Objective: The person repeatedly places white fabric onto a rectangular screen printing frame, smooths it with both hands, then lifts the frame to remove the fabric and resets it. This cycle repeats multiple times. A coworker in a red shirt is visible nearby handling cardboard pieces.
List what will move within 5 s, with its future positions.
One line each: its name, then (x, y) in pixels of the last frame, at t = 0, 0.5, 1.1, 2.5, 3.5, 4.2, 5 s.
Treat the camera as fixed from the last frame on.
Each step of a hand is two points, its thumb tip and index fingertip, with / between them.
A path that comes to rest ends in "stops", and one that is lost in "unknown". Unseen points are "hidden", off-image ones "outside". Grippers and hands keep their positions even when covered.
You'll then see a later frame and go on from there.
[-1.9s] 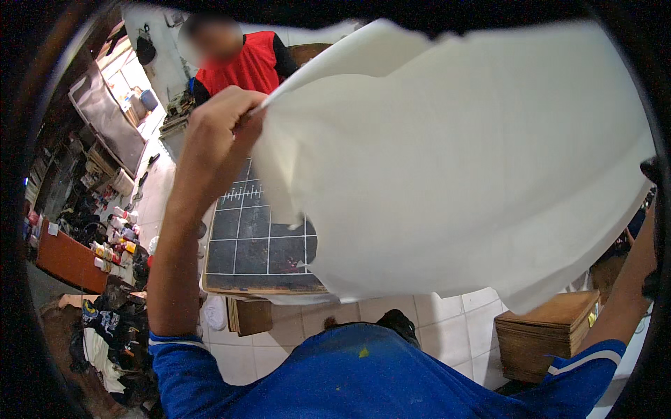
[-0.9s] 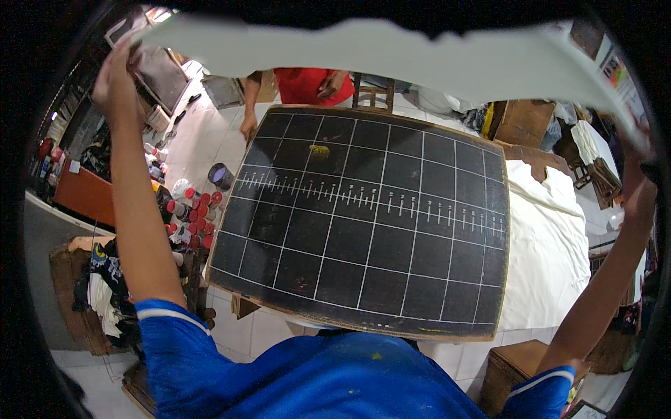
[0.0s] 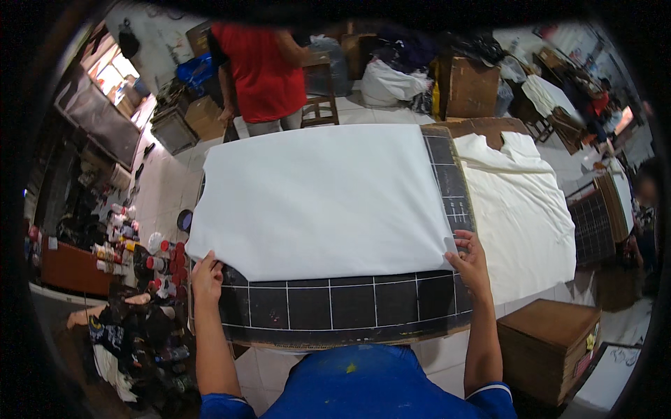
white shirt fabric panel: (325, 201) (323, 206) (323, 225) (327, 242) (327, 247) (323, 247) (332, 247)
left hand: (210, 252)/(209, 252) (221, 263)/(227, 267) (213, 298)/(222, 302) (216, 329)/(224, 324) (219, 333)/(228, 331) (229, 334)/(241, 337) (265, 346)/(264, 346)
right hand: (447, 257)/(455, 235) (439, 259)/(441, 252) (442, 295)/(446, 292) (444, 316)/(447, 316) (442, 324)/(446, 322) (453, 320)/(455, 320) (451, 333)/(454, 330)

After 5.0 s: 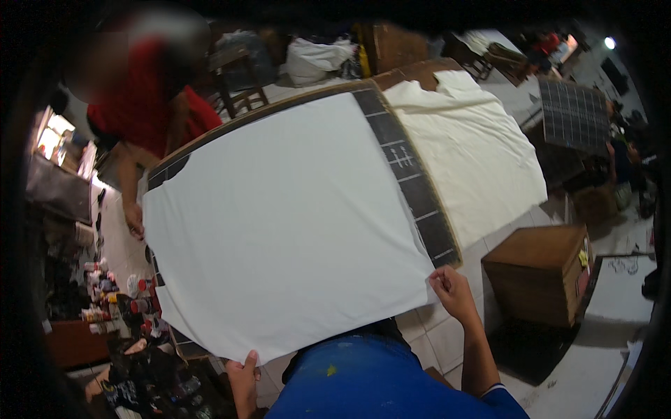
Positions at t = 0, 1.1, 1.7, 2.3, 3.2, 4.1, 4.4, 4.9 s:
left hand: (252, 349)/(252, 350) (257, 361)/(256, 364) (291, 302)/(285, 294) (313, 294)/(289, 266) (319, 300)/(300, 279) (325, 303)/(307, 279) stops
right hand: (433, 283)/(435, 279) (425, 245)/(430, 247) (404, 210)/(412, 213) (334, 249)/(324, 220) (289, 155)/(272, 136) (262, 166)/(241, 151) (249, 190)/(226, 175) (215, 198)/(199, 183)

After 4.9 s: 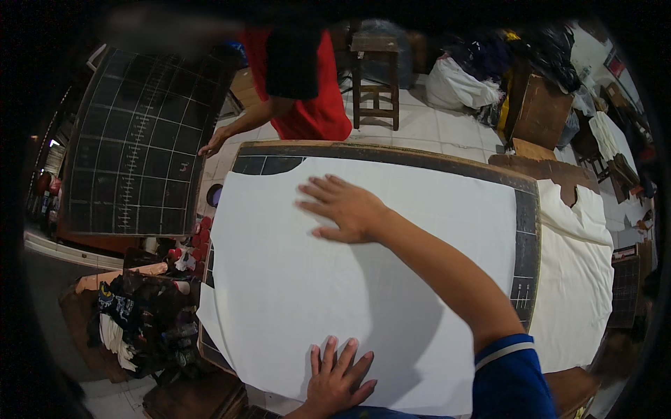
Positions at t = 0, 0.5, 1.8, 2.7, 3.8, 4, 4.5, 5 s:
white shirt fabric panel: (359, 283) (359, 283) (359, 283) (359, 283) (359, 283) (359, 283) (369, 256) (353, 266)
left hand: (374, 385)/(370, 359) (371, 384)/(368, 357) (365, 376)/(360, 349) (364, 367)/(362, 337) (236, 349)/(228, 336) (205, 310)/(197, 301) (215, 304)/(213, 298) (191, 308)/(193, 309)
right hand: (315, 230)/(301, 198) (375, 257)/(364, 219) (451, 201)/(468, 175) (430, 313)/(461, 285) (423, 359)/(457, 333) (327, 358)/(335, 325) (254, 313)/(249, 279) (249, 307)/(240, 277)

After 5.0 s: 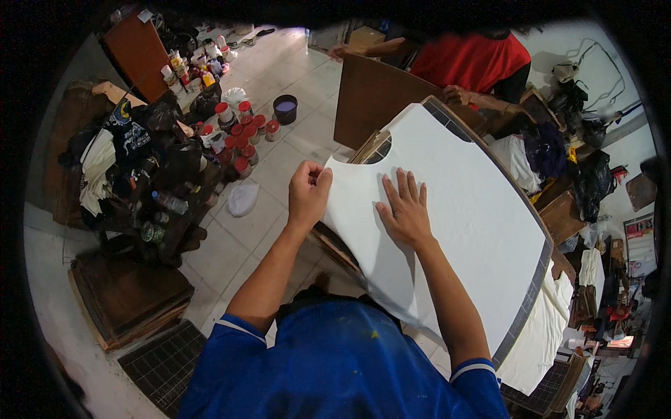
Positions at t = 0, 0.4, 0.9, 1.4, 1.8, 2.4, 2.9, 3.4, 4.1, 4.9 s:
white shirt fabric panel: (446, 225) (444, 224) (437, 236) (437, 236) (437, 236) (437, 236) (437, 236) (437, 236) hidden hidden
white shirt fabric panel: (540, 330) (540, 330) (540, 330) (540, 330) (540, 330) (540, 330) (530, 338) (534, 334) (548, 342) (554, 352)
left hand: (330, 169)/(325, 173) (312, 193)/(306, 189) (367, 237)/(367, 218) (409, 295)/(422, 263) (424, 337)/(435, 305) (450, 380)/(461, 364) (475, 387)/(488, 373) (496, 384)/(500, 370) (544, 302)/(539, 313) (585, 342)/(582, 344)
right hand: (379, 205)/(387, 177) (330, 239)/(331, 203) (444, 261)/(458, 238) (461, 327)/(481, 316) (454, 363)/(478, 352) (450, 375)/(451, 373) (458, 361)/(468, 357) (465, 354)/(465, 353) (553, 365)/(560, 364) (502, 417)/(496, 418)

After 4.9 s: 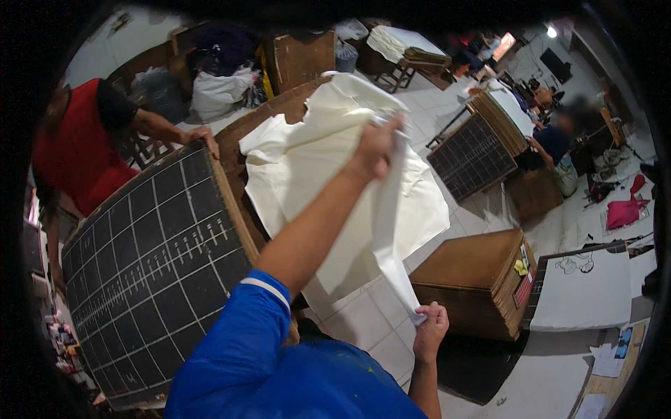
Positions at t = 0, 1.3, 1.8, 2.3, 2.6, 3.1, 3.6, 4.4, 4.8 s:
white shirt fabric panel: (383, 178) (351, 379) (169, 407) (115, 203) (123, 215) (84, 192) (118, 267) (112, 286) (118, 292)
left hand: (399, 114)/(398, 123) outside/(215, 416) unknown
right hand: (431, 304)/(426, 312) (529, 334)/(531, 309) unknown

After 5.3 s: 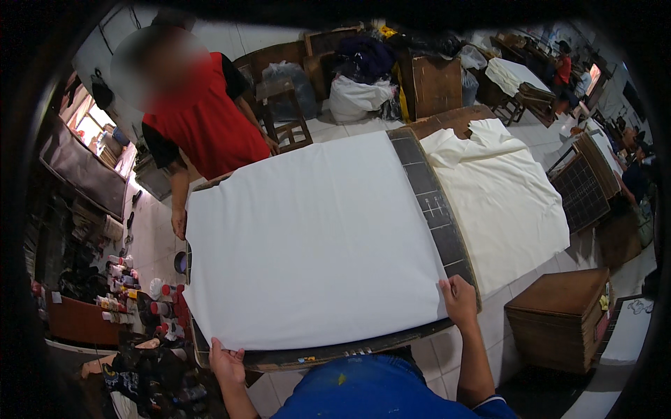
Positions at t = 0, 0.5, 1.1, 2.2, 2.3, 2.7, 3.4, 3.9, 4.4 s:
white shirt fabric panel: (315, 246) (316, 252) (318, 258) (314, 260) (313, 262) (305, 268) (306, 268) (309, 265) (328, 265)
left hand: (210, 337)/(218, 334) (210, 346)/(219, 343) (214, 358)/(223, 355) (219, 361)/(229, 359) (221, 360)/(231, 359) (235, 360)/(238, 357) (240, 362)/(242, 358) (248, 360)/(252, 360) (261, 366)/(263, 367)
right hand: (442, 280)/(448, 288) (445, 292)/(451, 300) (447, 304)/(454, 313) (447, 311)/(455, 316) (449, 310)/(455, 315) (453, 309)/(460, 317) (453, 308)/(460, 315) (455, 315)/(461, 321) (451, 320)/(454, 328)

